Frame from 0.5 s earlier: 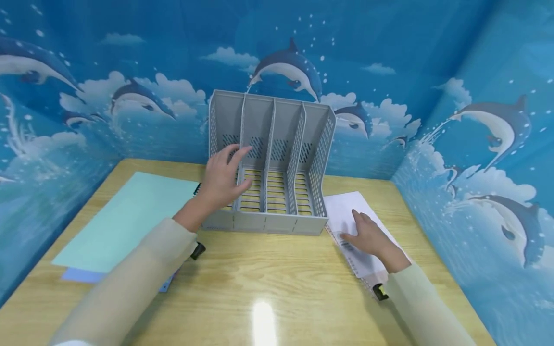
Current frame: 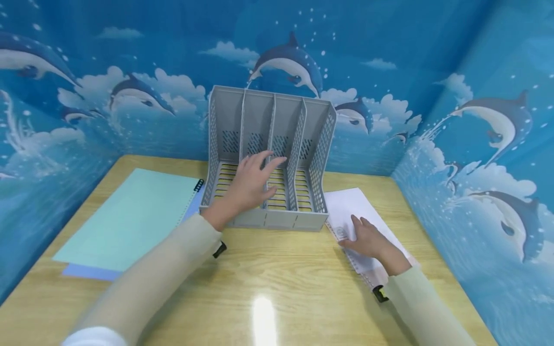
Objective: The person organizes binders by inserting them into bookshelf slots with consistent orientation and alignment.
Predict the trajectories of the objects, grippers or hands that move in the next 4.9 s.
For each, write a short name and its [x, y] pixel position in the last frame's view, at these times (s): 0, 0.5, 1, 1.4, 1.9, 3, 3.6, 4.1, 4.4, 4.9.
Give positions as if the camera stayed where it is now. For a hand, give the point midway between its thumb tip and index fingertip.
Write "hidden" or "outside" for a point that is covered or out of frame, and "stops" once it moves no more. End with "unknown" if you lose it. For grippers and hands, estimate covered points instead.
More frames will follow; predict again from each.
left hand: [280, 173] [310, 192] [329, 212] [335, 221] [340, 231] [338, 242] [334, 241] [336, 239] [336, 238] [340, 234]
right hand: [346, 229] [347, 237] [348, 240] [346, 246] [345, 249] [345, 252] [345, 252] [347, 254] [350, 255] [352, 249]

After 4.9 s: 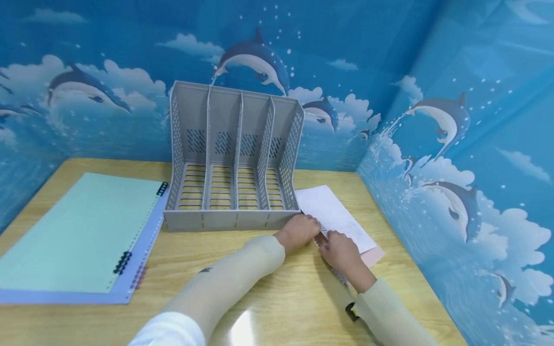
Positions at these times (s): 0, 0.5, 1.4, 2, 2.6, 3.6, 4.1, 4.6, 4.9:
pale lavender spiral notebook: [334, 218] [334, 216] [336, 213] [338, 211] [344, 209] [346, 203] [343, 201] stops
left hand: [312, 230] [315, 226] [321, 220] [323, 212] [323, 207] [322, 192] [316, 181] [317, 172] [316, 168]
right hand: [323, 244] [335, 239] [344, 227] [351, 225] [365, 225] [375, 223] [373, 220] stops

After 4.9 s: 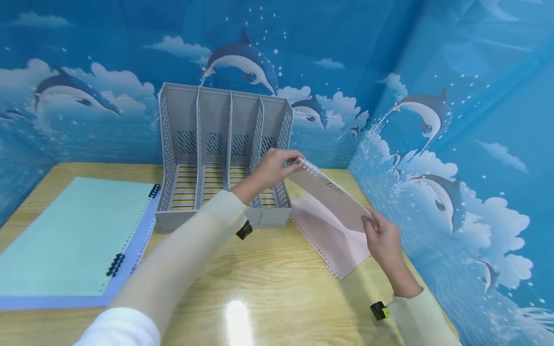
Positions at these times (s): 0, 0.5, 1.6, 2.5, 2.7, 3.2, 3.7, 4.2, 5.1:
pale lavender spiral notebook: [331, 196] [328, 198] [328, 200] [331, 190] [340, 185] [340, 184] [342, 180] [344, 171] [329, 158]
left hand: [305, 166] [307, 162] [324, 157] [275, 153] [245, 154] [183, 160] [160, 167] [165, 175] [163, 177]
right hand: [363, 212] [357, 216] [339, 212] [345, 198] [352, 197] [350, 195] [350, 194] [348, 189] [329, 179]

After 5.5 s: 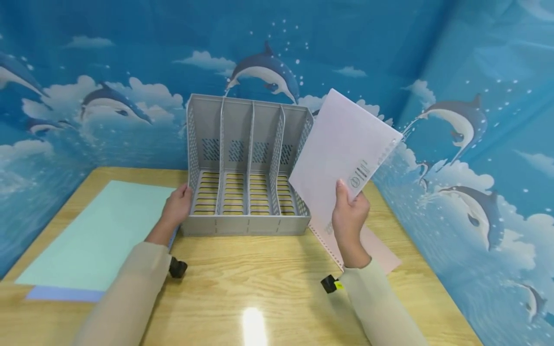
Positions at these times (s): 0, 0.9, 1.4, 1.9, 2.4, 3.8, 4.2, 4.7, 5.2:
pale lavender spiral notebook: [342, 160] [337, 162] [336, 161] [336, 158] [333, 156] [327, 155] [325, 155] [323, 152] [321, 151]
right hand: [340, 179] [336, 179] [334, 180] [334, 176] [330, 175] [324, 168] [324, 168] [321, 167] [318, 166]

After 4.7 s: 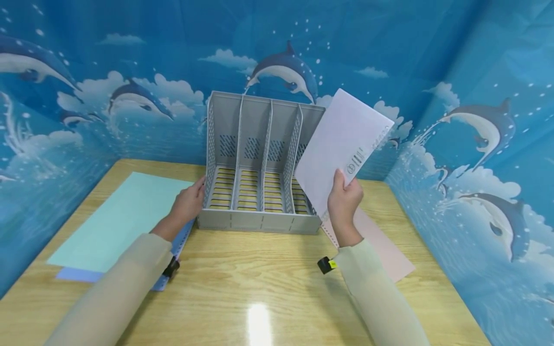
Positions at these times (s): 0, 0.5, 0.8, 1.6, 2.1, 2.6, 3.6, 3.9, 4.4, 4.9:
pale lavender spiral notebook: [341, 153] [338, 151] [335, 150] [332, 149] [331, 147] [329, 147] [323, 151] stops
right hand: [338, 167] [335, 166] [332, 164] [328, 163] [329, 161] [326, 162] [321, 164] [320, 166] stops

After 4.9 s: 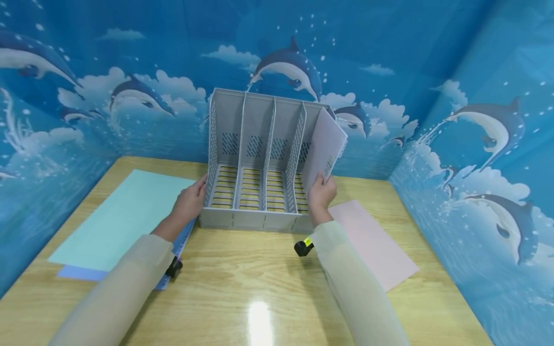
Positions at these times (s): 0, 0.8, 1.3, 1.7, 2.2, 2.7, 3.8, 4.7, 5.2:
right hand: [321, 169] [323, 170] [321, 168] [320, 170] [320, 170] [319, 169] [323, 173] [337, 187] [354, 191]

